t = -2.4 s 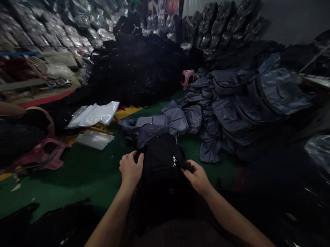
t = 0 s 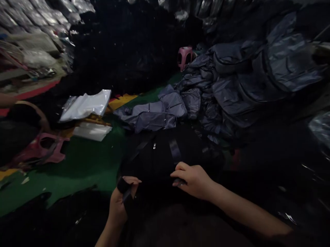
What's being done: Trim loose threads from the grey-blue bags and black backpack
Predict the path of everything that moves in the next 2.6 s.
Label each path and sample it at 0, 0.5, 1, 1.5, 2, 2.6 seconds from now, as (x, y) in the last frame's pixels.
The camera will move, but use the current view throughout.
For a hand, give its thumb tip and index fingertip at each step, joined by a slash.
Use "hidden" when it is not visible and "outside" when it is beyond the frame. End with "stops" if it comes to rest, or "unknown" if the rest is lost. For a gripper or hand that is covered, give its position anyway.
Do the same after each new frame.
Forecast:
black backpack: (170, 161) (167, 163) (167, 164) (171, 165) (165, 164) (167, 168)
red-handled thread snips: (180, 182) (170, 197) (171, 199) (187, 174) (208, 141) (236, 101)
right hand: (176, 184)/(171, 178) (174, 196)/(171, 196) (173, 201)/(174, 201) (174, 200)/(174, 201) (201, 146)/(191, 138) (224, 104)/(227, 104)

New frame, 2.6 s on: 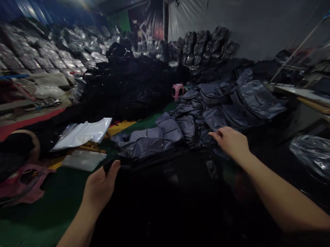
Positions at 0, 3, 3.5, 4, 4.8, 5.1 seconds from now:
black backpack: (168, 199) (170, 193) (167, 191) (167, 188) (160, 194) (159, 195)
red-handled thread snips: (219, 134) (213, 142) (197, 148) (222, 159) (238, 178) (237, 181)
left hand: (119, 163)/(116, 175) (127, 161)/(127, 165) (127, 154)/(126, 161) (130, 159)/(130, 165) (131, 163)/(129, 168) (130, 165)/(128, 169)
right hand: (210, 136)/(213, 136) (206, 143)/(205, 144) (192, 149)/(195, 155) (218, 153)/(213, 159) (239, 167)/(235, 168) (238, 169)/(235, 172)

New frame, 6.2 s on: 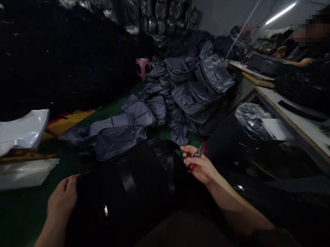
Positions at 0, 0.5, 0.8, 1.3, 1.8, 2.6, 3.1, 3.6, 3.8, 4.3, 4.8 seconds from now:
black backpack: (129, 189) (127, 192) (128, 196) (131, 202) (130, 198) (123, 203) (114, 208) (117, 207) (123, 205) (120, 211) (119, 212)
red-handled thread snips: (195, 158) (184, 177) (180, 209) (190, 188) (196, 173) (148, 214) (132, 150) (133, 160) (141, 157) (125, 166) (118, 175)
left hand: (75, 176)/(79, 176) (81, 185)/(70, 186) (80, 204)/(67, 206) (78, 215)/(65, 214) (82, 223)/(68, 218) outside/(83, 231) outside outside outside outside outside
right hand: (188, 160)/(187, 148) (174, 186)/(172, 181) (175, 218)/(174, 212) (191, 229)/(189, 226) (195, 160)/(199, 170) (145, 221)/(139, 212) (128, 154)/(129, 149) (128, 163)/(133, 161) (134, 163)/(140, 160) (117, 174)/(128, 169) (111, 183)/(120, 176)

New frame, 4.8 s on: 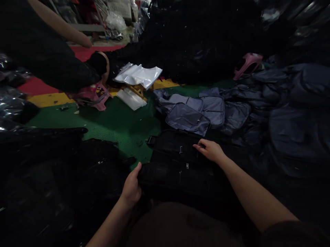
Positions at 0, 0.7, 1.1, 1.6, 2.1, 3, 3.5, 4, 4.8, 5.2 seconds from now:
black backpack: (195, 172) (194, 169) (195, 168) (197, 168) (196, 167) (193, 168) (201, 168) (204, 169) (199, 168) (202, 168)
red-handled thread snips: (201, 146) (199, 142) (171, 168) (162, 172) (157, 171) (216, 142) (233, 150) (229, 151) (226, 152) (227, 154)
left hand: (143, 164)/(149, 164) (143, 160)/(147, 160) (149, 178)/(151, 173) (151, 173)/(153, 174) (147, 169)/(148, 170) (145, 163)/(142, 159) (151, 161)/(146, 157) (152, 160)/(149, 153) unknown
right hand: (195, 147)/(199, 148) (194, 142)/(194, 141) (167, 171)/(166, 162) (166, 174)/(161, 169) (160, 172)/(158, 173) (214, 144)/(213, 139) (228, 149)/(228, 146) (224, 152)/(225, 145) (223, 152)/(221, 146) (223, 153)/(221, 148)

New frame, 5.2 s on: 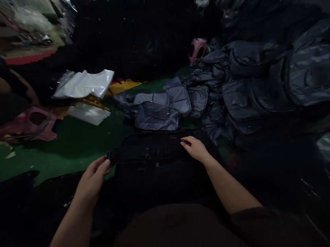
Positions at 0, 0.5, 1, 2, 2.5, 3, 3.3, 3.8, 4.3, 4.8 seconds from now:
red-handled thread snips: (186, 143) (186, 143) (185, 143) (169, 143) (120, 169) (121, 165) (125, 160) (136, 155) stops
left hand: (111, 160)/(108, 157) (106, 160)/(107, 154) (99, 168)/(100, 158) (114, 174)/(119, 169) (112, 173)/(113, 173) (86, 170)/(83, 166) (99, 175)/(98, 169) (135, 180)/(134, 165) (97, 191)/(84, 182) (117, 191)/(105, 176)
right hand: (183, 144)/(180, 140) (183, 144)/(181, 142) (181, 144)/(180, 142) (164, 147)/(165, 140) (122, 172)/(124, 168) (121, 167)/(122, 166) (122, 164)/(124, 160) (129, 158)/(131, 154) stops

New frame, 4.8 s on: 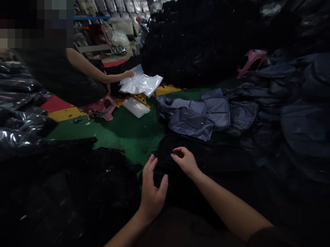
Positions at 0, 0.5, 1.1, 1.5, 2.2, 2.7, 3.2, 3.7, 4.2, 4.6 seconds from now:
black backpack: (201, 175) (202, 174) (204, 178) (211, 179) (205, 177) (205, 175) (203, 176) (196, 167) (195, 163) (197, 162)
red-handled thread snips: (177, 154) (177, 154) (251, 155) (240, 170) (231, 173) (233, 171) (223, 146) (198, 133) (202, 129) (204, 132)
left hand: (165, 177)/(160, 160) (174, 176)/(176, 166) (164, 159)/(153, 149) (180, 145)/(175, 139) (205, 141)/(205, 139) (202, 134)/(201, 132) (199, 139)/(197, 137) (193, 134)/(193, 136) (192, 133)/(192, 134) (194, 133)/(196, 134)
right hand: (172, 155)/(173, 151) (173, 155)/(173, 151) (244, 154)/(241, 152) (239, 173)/(236, 164) (233, 176)/(229, 168) (235, 175)/(230, 168) (222, 148)/(219, 144) (196, 135)/(195, 134) (199, 127)/(198, 130) (203, 133)/(204, 132)

